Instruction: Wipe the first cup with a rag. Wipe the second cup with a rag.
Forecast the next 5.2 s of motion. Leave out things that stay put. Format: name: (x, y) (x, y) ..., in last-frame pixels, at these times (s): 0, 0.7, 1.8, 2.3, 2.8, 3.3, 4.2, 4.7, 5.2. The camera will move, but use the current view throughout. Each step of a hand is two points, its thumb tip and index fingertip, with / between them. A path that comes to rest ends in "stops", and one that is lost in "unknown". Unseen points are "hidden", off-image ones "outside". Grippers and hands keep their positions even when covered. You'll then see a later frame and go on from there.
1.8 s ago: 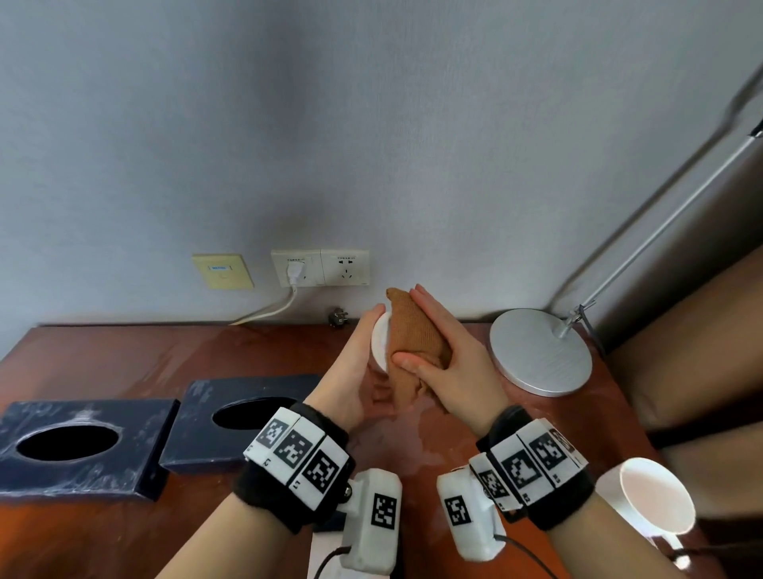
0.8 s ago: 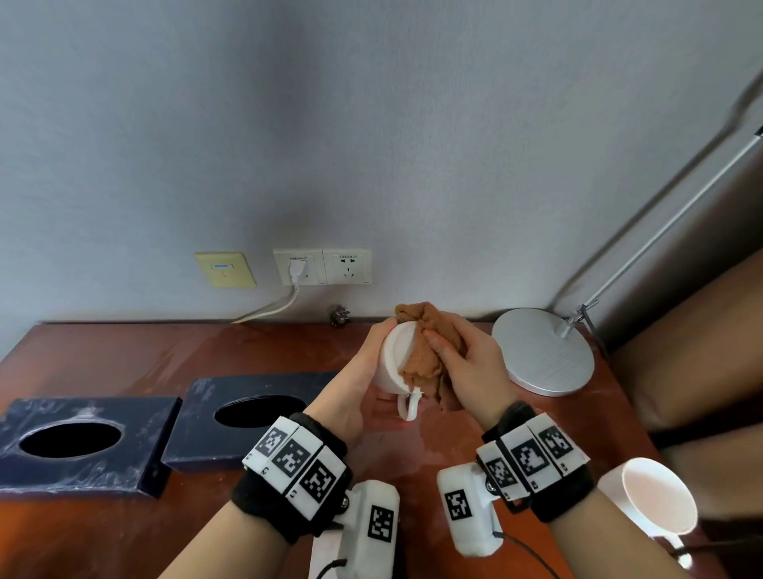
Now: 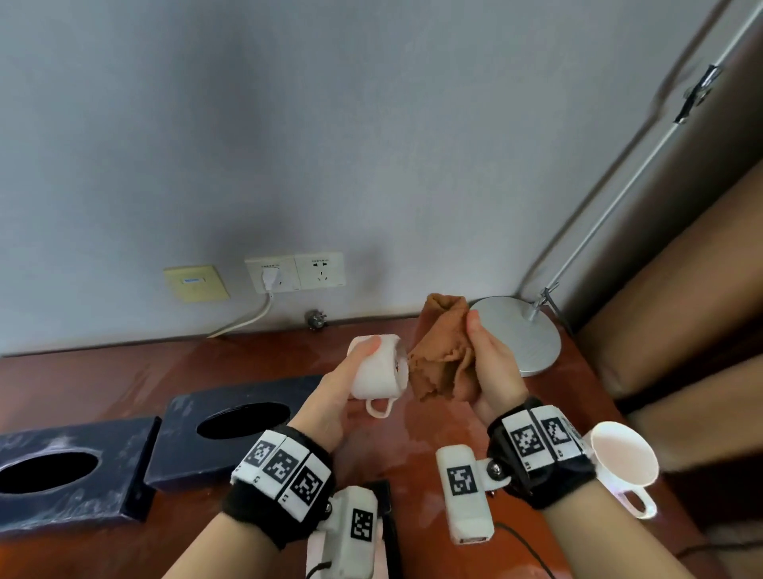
small white cup: (378, 368) (463, 472) hidden (442, 499) stops
large white mug: (620, 460) (620, 460) (620, 460) (614, 452) (529, 379) (411, 353) (397, 384) (425, 374) (415, 338)
brown rag: (444, 350) (501, 499) (641, 396) (644, 453) (574, 376) (404, 361) (421, 346) (420, 350) (418, 353)
left hand: (380, 338)/(384, 361) (470, 491)/(458, 428) (537, 474)/(508, 393) (641, 496)/(605, 430) (554, 418)/(522, 339) (421, 367)/(410, 314) (408, 417)/(409, 338) (434, 405)/(445, 333) (433, 359)/(417, 303)
right hand: (465, 312)/(440, 319) (482, 464)/(477, 446) (631, 382)/(625, 359) (643, 438)/(627, 425) (577, 357)/(562, 338) (406, 372)/(385, 348) (436, 367)/(399, 357) (405, 383)/(397, 355) (392, 369)/(380, 343)

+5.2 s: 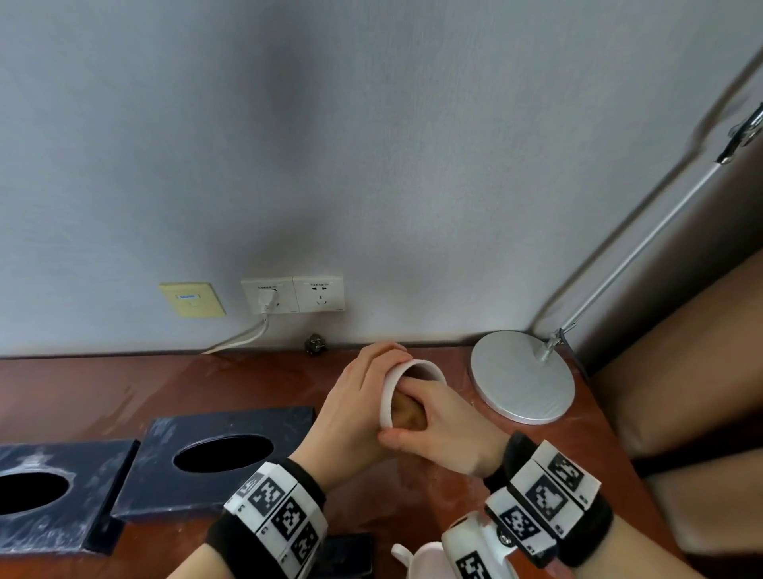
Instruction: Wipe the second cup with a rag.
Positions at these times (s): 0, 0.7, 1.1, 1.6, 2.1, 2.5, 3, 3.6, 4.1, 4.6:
large white mug: (405, 392) (411, 386) (408, 390) (402, 383) (408, 398) (397, 386) (382, 383) (397, 376) (388, 381) (390, 373)
brown rag: (407, 411) (409, 398) (406, 417) (413, 408) (445, 374) (453, 361) (403, 357) (426, 364) (417, 360) (446, 363)
left hand: (424, 417)/(411, 352) (423, 424)/(417, 341) (421, 412)/(425, 358) (393, 425)/(425, 353) (419, 433)/(413, 333) (349, 332)/(398, 347) (375, 332)/(378, 333) (388, 331)/(396, 361) (408, 345)/(399, 341) (370, 340)/(394, 352)
right hand: (376, 428)/(365, 395) (396, 428)/(372, 421) (393, 433)/(362, 404) (392, 429)/(369, 395) (432, 393)/(424, 347) (457, 356)/(454, 325) (407, 355)/(408, 314) (418, 364)/(429, 322) (419, 347)/(409, 321) (460, 353)/(442, 338)

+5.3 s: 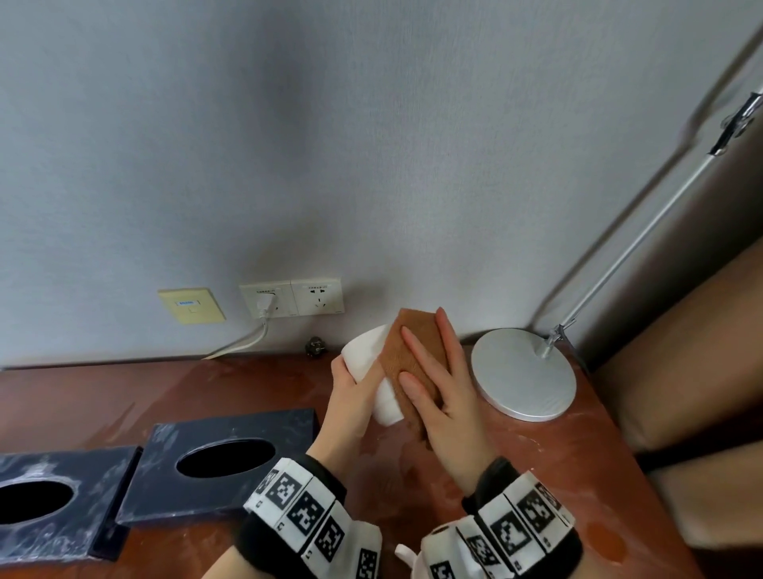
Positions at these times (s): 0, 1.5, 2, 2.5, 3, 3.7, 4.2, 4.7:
large white mug: (373, 371) (375, 384) (370, 366) (368, 374) (372, 382) (386, 383) (390, 381) (399, 395)
brown rag: (412, 361) (420, 372) (439, 362) (401, 371) (402, 378) (421, 369) (434, 374) (447, 399)
left hand: (398, 348)/(367, 349) (404, 355)/(352, 335) (359, 329)/(387, 347) (366, 330)/(404, 359) (369, 341)/(407, 371) (374, 343)/(407, 363) (370, 345)/(402, 365) (385, 359)/(413, 375)
right hand: (401, 373)/(400, 330) (408, 355)/(404, 329) (449, 345)/(434, 333) (384, 390)/(384, 325) (384, 402)/(379, 338) (406, 366)/(397, 329) (420, 367)/(404, 327) (444, 367)/(421, 350)

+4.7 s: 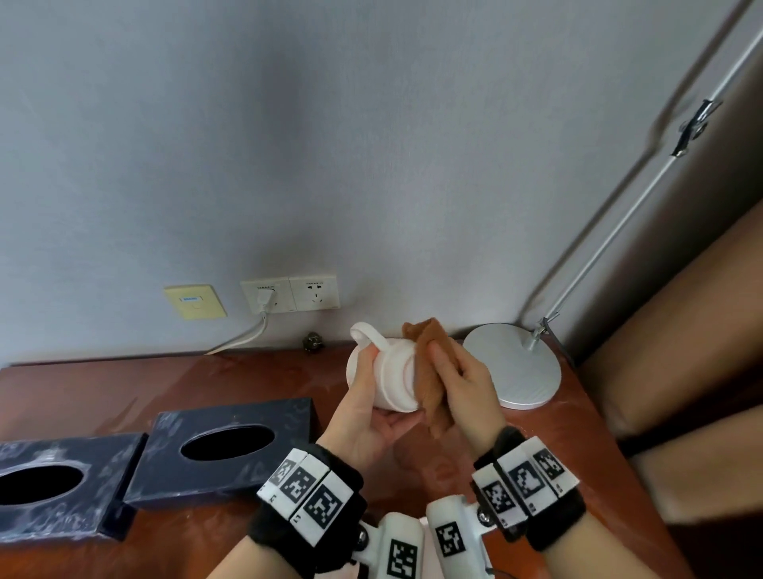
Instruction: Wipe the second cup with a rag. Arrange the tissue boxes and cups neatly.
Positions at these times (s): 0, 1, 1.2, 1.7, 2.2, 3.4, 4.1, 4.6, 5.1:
large white mug: (389, 374) (532, 573) (532, 574) (514, 575) stops
brown rag: (430, 372) outside outside outside outside hidden hidden hidden hidden
dark blue tissue box: (223, 450) (223, 450) (223, 450) (223, 450) (223, 450) (240, 447) (386, 364) (401, 351) (390, 347)
left hand: (375, 340)/(402, 356) outside/(521, 522) outside/(516, 515) outside/(508, 507) (441, 540)/(469, 463) (183, 496)/(205, 402) (345, 395)/(360, 322) (366, 376)/(383, 331) (351, 337)/(357, 313)
right hand: (428, 345)/(407, 330) (567, 566)/(549, 521) (579, 568)/(561, 528) outside (559, 504)/(550, 501) (256, 493)/(241, 402) (414, 393)/(384, 323) (423, 372)/(402, 327) (383, 334)/(387, 328)

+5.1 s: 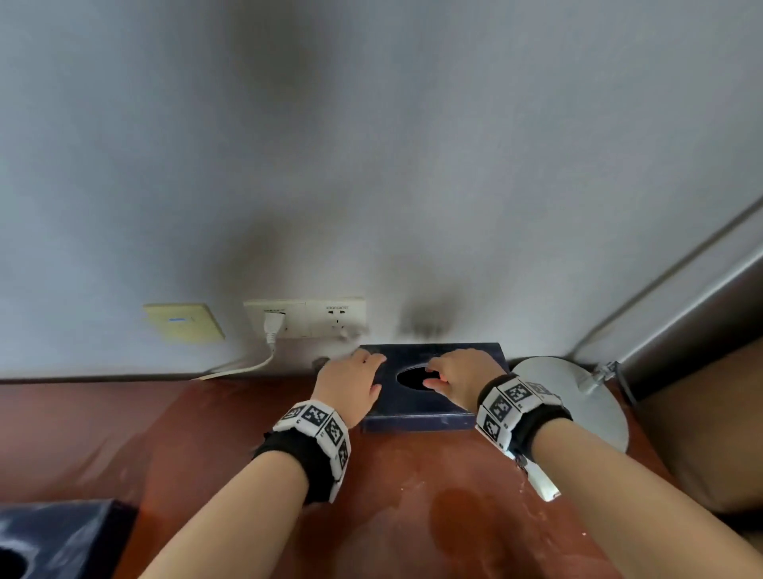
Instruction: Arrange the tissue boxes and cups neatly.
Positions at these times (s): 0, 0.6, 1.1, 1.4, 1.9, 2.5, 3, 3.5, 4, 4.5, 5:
dark blue tissue box: (54, 543) (0, 563) (40, 543) (81, 527) (326, 468) (438, 465) (445, 467) (441, 479) stops
left hand: (384, 379)/(390, 347) (49, 549)/(69, 469) outside outside (258, 551)/(275, 494) (415, 525)/(412, 480) (429, 525)/(428, 479) (343, 525)/(350, 484) outside outside outside
right hand: (425, 379)/(426, 367) (92, 552)/(117, 470) outside/(12, 515) outside/(29, 501) (354, 543)/(303, 428) (495, 522)/(433, 423) (504, 524)/(453, 423) (413, 518)/(397, 463) outside outside outside

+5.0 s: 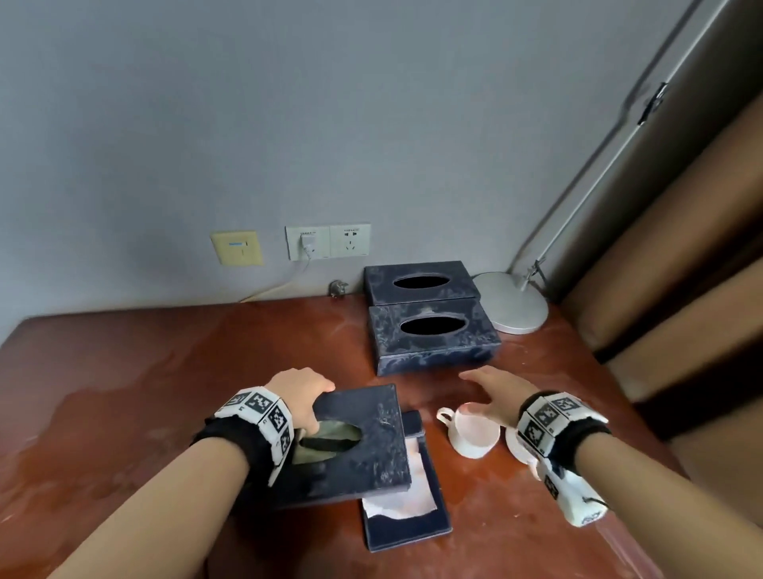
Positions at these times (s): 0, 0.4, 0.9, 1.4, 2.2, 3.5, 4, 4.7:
small white cup: (473, 431) (473, 431) (473, 431) (482, 435) (542, 326) (529, 339) stops
large white mug: (519, 444) (519, 444) (519, 444) (534, 426) (586, 324) hidden (590, 323) (590, 323)
dark blue tissue box with tissue pack inside: (327, 448) (382, 434) (385, 431) (385, 429) (385, 429) (385, 429) (385, 429) (395, 423)
left hand: (310, 422)/(331, 384) (358, 417)/(368, 389) (386, 414)/(405, 373) (474, 443)/(495, 410) (560, 324)/(532, 333) (494, 294)/(476, 291) (390, 443)/(370, 366) (362, 471)/(372, 370)
right hand: (453, 406)/(453, 371) (484, 439)/(469, 388) (503, 441)/(492, 385) (532, 446)/(519, 397) (587, 341)/(568, 312) (532, 306)/(523, 279) (413, 464)/(385, 384) (419, 473)/(383, 383)

